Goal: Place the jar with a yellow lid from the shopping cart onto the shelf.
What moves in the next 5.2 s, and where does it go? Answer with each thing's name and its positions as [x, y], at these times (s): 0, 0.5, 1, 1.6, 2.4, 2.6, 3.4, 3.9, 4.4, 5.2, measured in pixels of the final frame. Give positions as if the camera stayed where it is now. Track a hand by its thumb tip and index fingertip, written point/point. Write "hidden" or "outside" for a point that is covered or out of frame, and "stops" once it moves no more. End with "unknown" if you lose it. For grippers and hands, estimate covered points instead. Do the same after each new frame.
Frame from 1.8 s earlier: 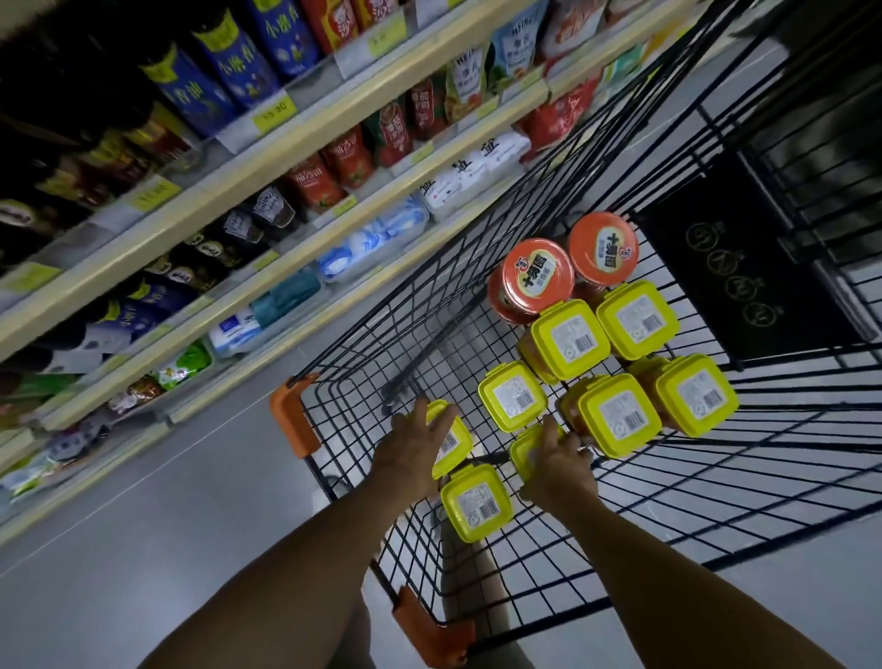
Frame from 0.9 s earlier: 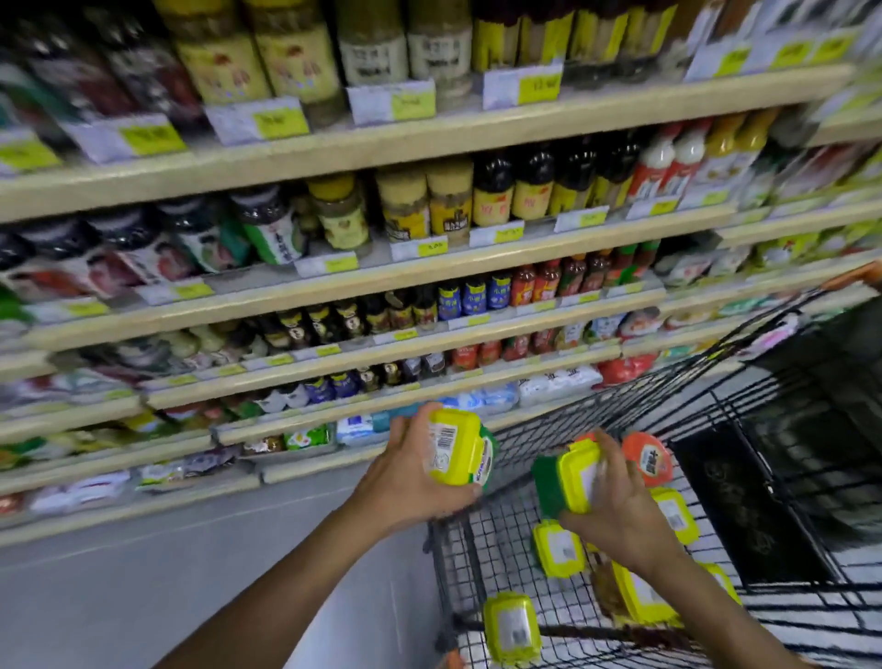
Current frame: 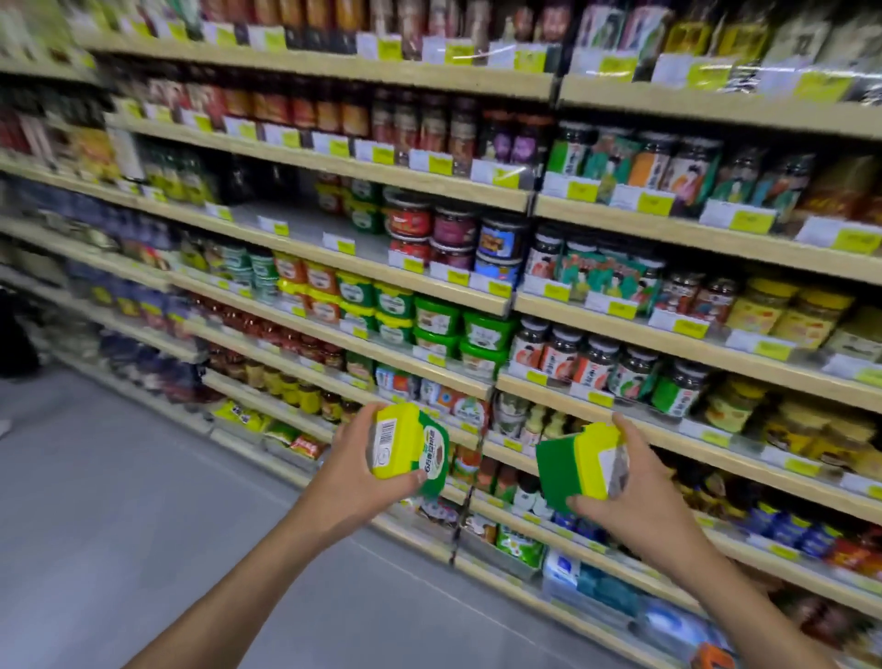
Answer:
green tub with yellow lid: [411, 447] [279, 367] [289, 269] [300, 228] [342, 222] [342, 230] [341, 233] [352, 235] [359, 237] [366, 235]
green tub with yellow lid: [579, 466] [427, 349] [381, 260] [360, 229] [341, 215] [343, 214] [353, 220] [356, 223] [360, 225] [364, 226]
left hand: [423, 477]/[391, 405] [285, 380]/[242, 319] [302, 263]/[264, 217] [302, 218]/[280, 185] [319, 209]/[326, 201] [310, 218]/[330, 202] [303, 217]/[319, 200] [314, 221]/[325, 205] [322, 220]/[332, 205] [328, 220]/[339, 205]
right hand: [561, 498]/[608, 406] [404, 365]/[454, 292] [365, 266]/[404, 223] [343, 230]/[383, 200] [316, 213]/[365, 194] [322, 215]/[366, 188] [334, 215]/[364, 207] [340, 227]/[366, 213] [351, 233]/[364, 215] [360, 237]/[367, 215]

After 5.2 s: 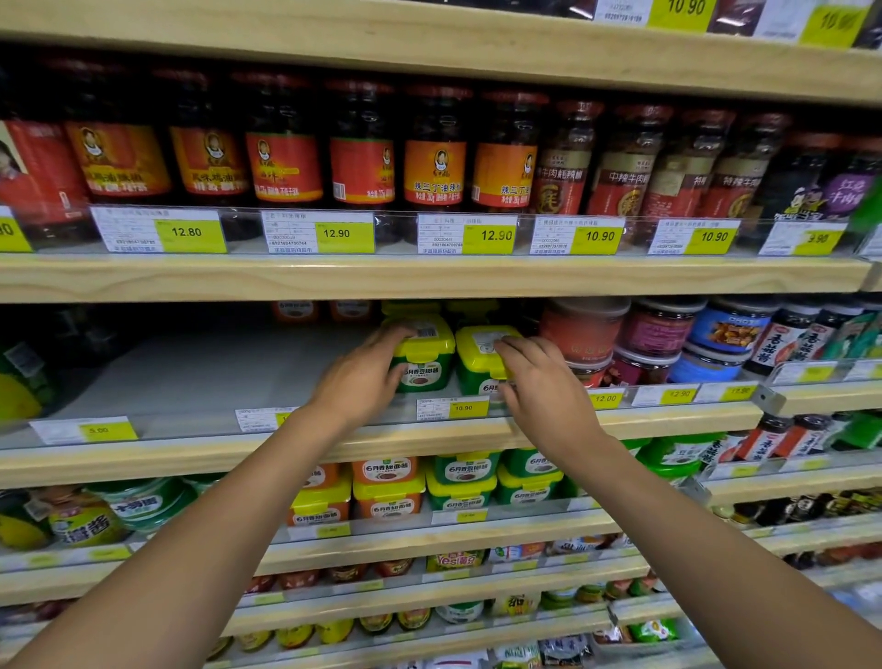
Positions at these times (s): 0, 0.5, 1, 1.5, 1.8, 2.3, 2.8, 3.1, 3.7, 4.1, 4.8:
left hand: [404, 367]/[414, 332] [406, 371]/[414, 332] [420, 388]/[419, 329] [638, 538]/[638, 453] outside outside outside outside outside outside outside
right hand: [505, 386]/[500, 341] [500, 385]/[502, 344] [513, 401]/[517, 340] [758, 550]/[773, 465] outside outside outside outside outside outside outside

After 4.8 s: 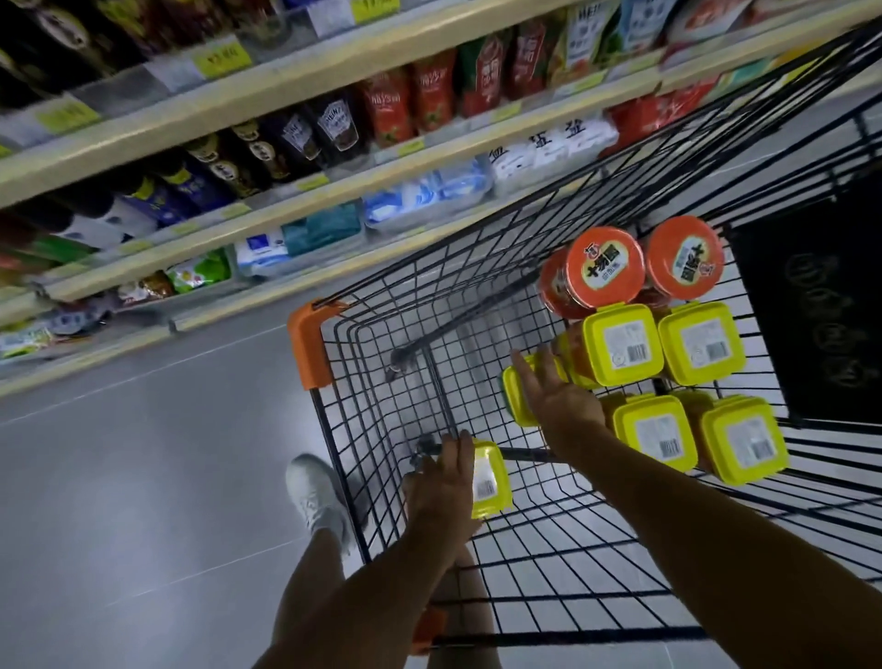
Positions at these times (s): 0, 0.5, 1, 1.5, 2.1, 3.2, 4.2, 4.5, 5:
green tub with yellow lid: [485, 480] [481, 452] [472, 384] hidden hidden hidden hidden hidden hidden
green tub with yellow lid: [531, 389] [525, 400] [586, 347] [819, 40] hidden hidden hidden hidden hidden
left hand: [477, 522]/[462, 429] [475, 497]/[462, 403] [496, 469]/[441, 308] unknown
right hand: [551, 421]/[520, 345] [535, 427]/[532, 349] [558, 413]/[643, 280] unknown

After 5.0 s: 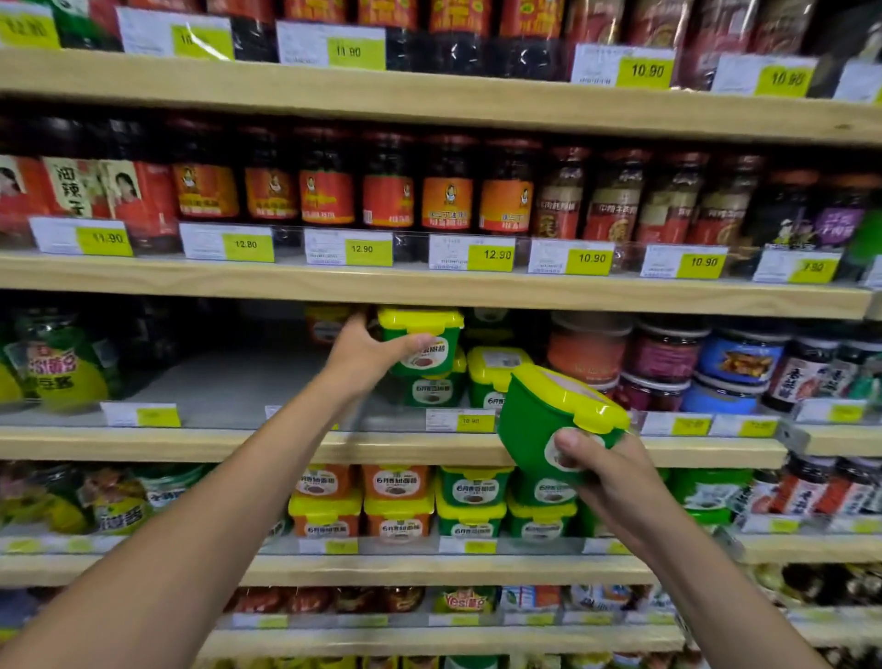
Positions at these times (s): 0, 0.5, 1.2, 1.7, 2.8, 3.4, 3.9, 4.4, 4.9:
green tub with yellow lid: [420, 341] [438, 332] stops
green tub with yellow lid: [558, 425] [561, 409] [554, 406] [529, 362] [510, 340] stops
left hand: [435, 334]/[394, 321] [455, 325]/[428, 304] [430, 339]/[413, 308] [487, 381]/[487, 344] [493, 361]/[470, 328] [479, 364]/[469, 330] [474, 373]/[471, 335] [487, 400]/[478, 346] [545, 503]/[540, 426]
right hand: [555, 443]/[535, 418] [550, 421]/[543, 393] [547, 417]/[539, 396] [513, 377]/[531, 347] [513, 356]/[523, 329] [512, 351]/[526, 328] [516, 359]/[526, 336] [507, 380]/[522, 342] [591, 488]/[619, 425]

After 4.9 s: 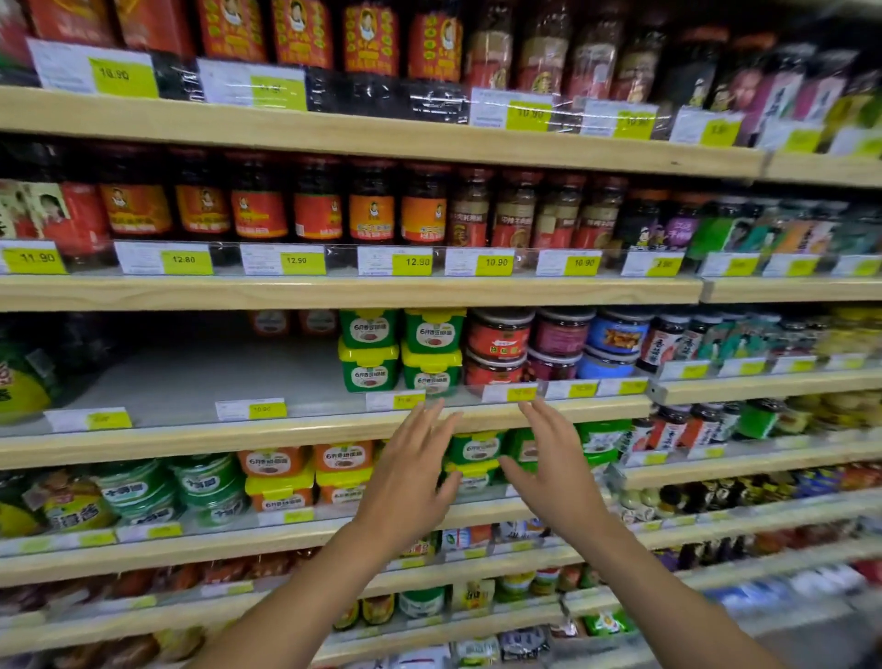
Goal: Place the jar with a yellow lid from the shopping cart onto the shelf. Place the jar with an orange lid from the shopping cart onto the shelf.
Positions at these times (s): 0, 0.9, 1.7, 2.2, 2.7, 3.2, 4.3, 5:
left hand: [462, 464]/[458, 404] outside outside outside outside outside outside outside
right hand: [498, 449]/[521, 398] outside outside outside outside outside outside outside

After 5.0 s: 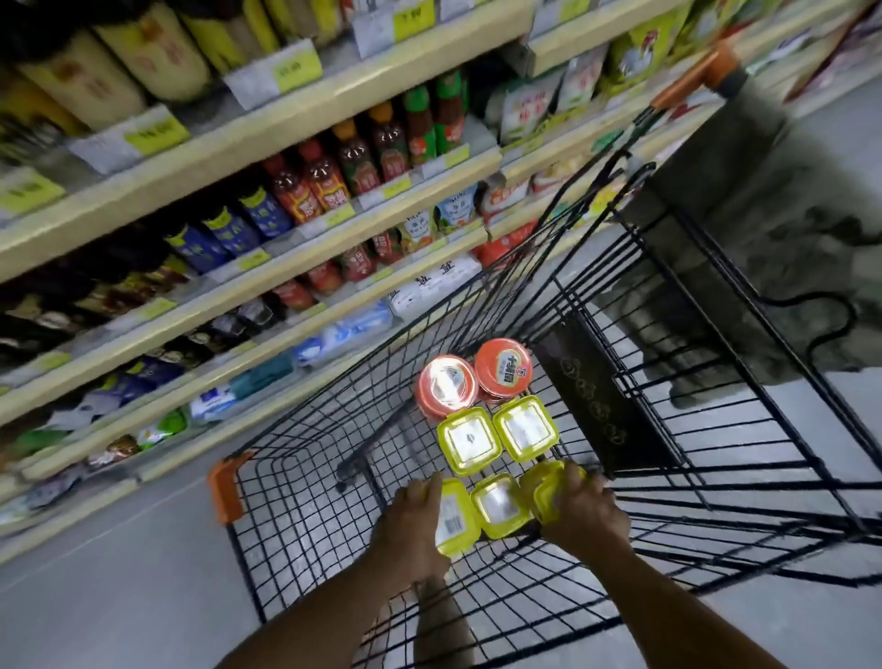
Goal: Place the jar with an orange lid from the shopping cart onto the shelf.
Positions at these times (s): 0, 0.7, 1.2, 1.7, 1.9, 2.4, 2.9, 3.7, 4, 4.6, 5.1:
orange tub with yellow lid: [452, 517] [136, 640] outside hidden hidden hidden hidden hidden hidden hidden hidden
orange tub with yellow lid: [547, 491] [328, 544] outside hidden hidden hidden hidden hidden hidden hidden hidden
left hand: [452, 558]/[438, 464] outside/[41, 619] outside unknown
right hand: [530, 520]/[573, 456] [279, 612]/[321, 485] outside unknown

